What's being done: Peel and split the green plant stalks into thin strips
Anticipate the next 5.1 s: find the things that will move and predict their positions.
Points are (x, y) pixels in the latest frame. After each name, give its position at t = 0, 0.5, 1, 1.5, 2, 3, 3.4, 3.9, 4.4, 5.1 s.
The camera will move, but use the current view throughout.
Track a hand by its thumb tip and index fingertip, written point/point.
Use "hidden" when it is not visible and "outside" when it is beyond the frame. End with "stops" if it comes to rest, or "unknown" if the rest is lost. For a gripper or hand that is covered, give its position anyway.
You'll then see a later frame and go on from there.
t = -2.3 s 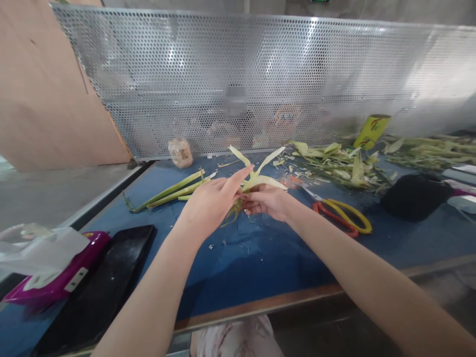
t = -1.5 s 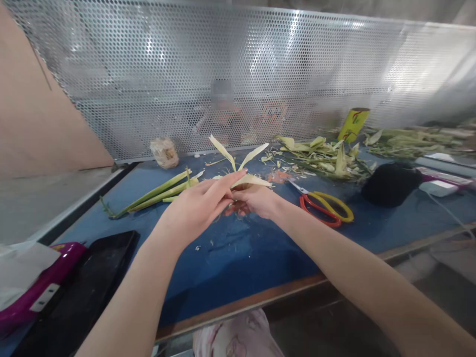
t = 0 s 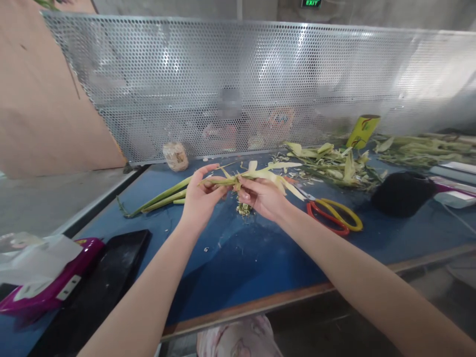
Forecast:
green stalk with pale peeled leaves: (241, 179) (242, 181) (247, 180) (243, 187) (242, 194) (249, 178) (246, 185) (235, 191) (231, 195) (231, 208)
left hand: (231, 186)/(219, 166) (240, 193)/(219, 179) (242, 199)/(203, 164) (225, 185)/(214, 161) (230, 192)/(216, 170) (238, 193)/(240, 191) (235, 193)/(236, 189) (224, 193)/(213, 178) (226, 195)/(218, 178) (230, 196)/(216, 183)
right hand: (238, 178)/(241, 185) (238, 177)/(245, 184) (243, 177)/(246, 185) (230, 192)/(242, 194) (226, 202)/(240, 199) (243, 177)/(250, 181) (235, 195)/(242, 195) (235, 205)/(238, 209) (235, 188)/(234, 196) (234, 201)/(234, 201)

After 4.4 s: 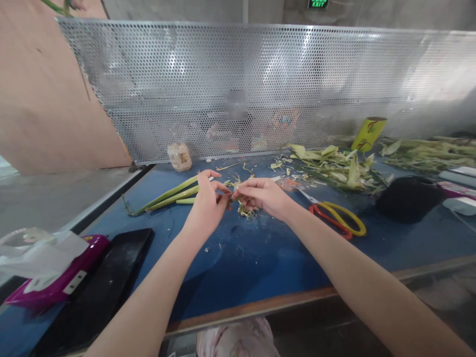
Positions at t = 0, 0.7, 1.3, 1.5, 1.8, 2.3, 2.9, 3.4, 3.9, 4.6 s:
green stalk with pale peeled leaves: (233, 196) (233, 209) (230, 215) (229, 215) (230, 213) (228, 213) (230, 207) (229, 207) (229, 214) (232, 213)
left hand: (228, 196)/(220, 179) (232, 197)/(219, 184) (236, 200)/(222, 183) (232, 190)/(222, 182) (226, 183)/(221, 180) (236, 203)/(228, 180) (234, 203)/(226, 182) (232, 195)/(224, 179) (237, 206)/(235, 183) (236, 215)/(235, 187)
right hand: (237, 190)/(236, 197) (236, 202)/(236, 202) (235, 209)/(234, 209) (234, 209)/(237, 210) (235, 206)/(238, 208) (236, 205)/(237, 206) (236, 202)/(237, 202) stops

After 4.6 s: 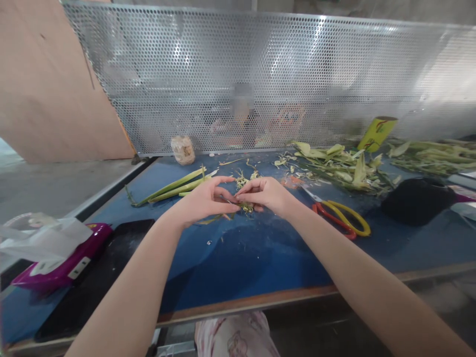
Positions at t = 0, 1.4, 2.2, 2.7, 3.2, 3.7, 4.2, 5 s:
green stalk with pale peeled leaves: (236, 207) (240, 206) (230, 201) (231, 202) (230, 200) stops
left hand: (240, 209)/(239, 181) (233, 208)/(236, 184) (233, 194)/(232, 179) (236, 197)/(232, 179) (234, 195)/(231, 179) (238, 195)/(238, 177) (231, 195)/(232, 171) (225, 184)/(224, 177)

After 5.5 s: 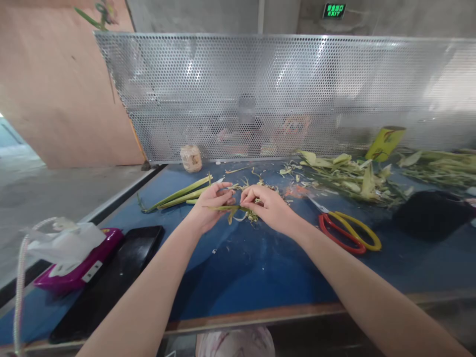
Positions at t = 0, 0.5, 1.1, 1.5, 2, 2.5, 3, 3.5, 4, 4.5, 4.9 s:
green stalk with pale peeled leaves: (234, 209) (237, 204) (238, 207) (264, 196) (256, 199) (262, 198) (261, 200) (260, 197) (258, 198) (252, 194) (258, 201)
left hand: (235, 193)/(232, 185) (228, 188)/(224, 178) (241, 198)/(237, 190) (232, 196)/(221, 191) (241, 199)/(236, 189) (237, 196)/(242, 187) (277, 157)/(276, 145) (252, 207)/(251, 176) (255, 201)/(245, 176) (245, 189)/(237, 179) (251, 197)/(246, 186)
right hand: (245, 203)/(250, 208) (245, 197)/(253, 200) (242, 198)/(253, 200) (261, 180)/(272, 183) (260, 184)/(270, 187) (266, 181)/(275, 184) (266, 182)/(273, 186) (263, 183)/(272, 186) (261, 186)/(269, 188) (259, 184)/(266, 188) (263, 182)/(271, 187)

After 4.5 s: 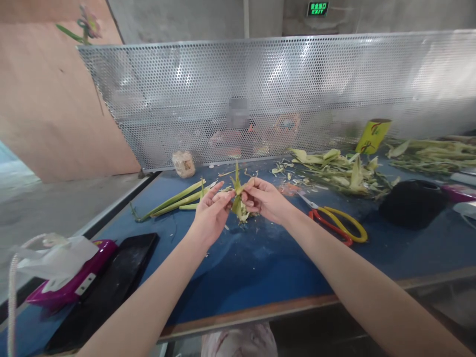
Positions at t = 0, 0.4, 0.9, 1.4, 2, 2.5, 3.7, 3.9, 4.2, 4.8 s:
green stalk with pale peeled leaves: (238, 197) (244, 204) (244, 202) (235, 197) (239, 205) (238, 204) (238, 206) stops
left hand: (231, 193)/(223, 184) (237, 201)/(233, 190) (231, 198)/(226, 190) (227, 198)/(218, 194) (237, 202)/(223, 196) (234, 208)/(232, 190) (237, 204)/(219, 179) (235, 202)/(219, 180) (237, 203)/(223, 183) (239, 204)/(223, 182)
right hand: (244, 187)/(252, 191) (247, 185)/(256, 189) (247, 185)/(254, 189) (233, 207)/(231, 211) (238, 201)/(232, 199) (238, 202)/(235, 202) (235, 200)/(248, 165) (235, 197)/(246, 169) (235, 197)/(244, 170) (234, 200)/(241, 176)

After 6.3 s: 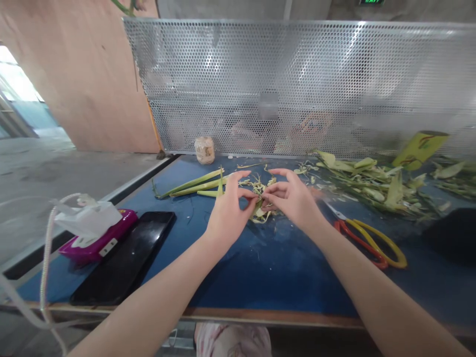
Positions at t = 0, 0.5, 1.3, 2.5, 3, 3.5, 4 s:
green stalk with pale peeled leaves: (260, 206) (258, 206) (256, 207) (261, 213) (264, 211) (266, 223) (281, 234)
left hand: (257, 199)/(252, 175) (255, 199)/(254, 175) (253, 195)/(247, 168) (256, 196)/(244, 171) (257, 199)/(248, 167) (259, 209)/(254, 175) (270, 230)/(264, 187)
right hand: (262, 194)/(271, 174) (262, 194)/(273, 170) (263, 195)/(268, 172) (266, 189)/(271, 171) (271, 185)/(274, 165) (267, 196)/(266, 178) (275, 208)/(273, 191)

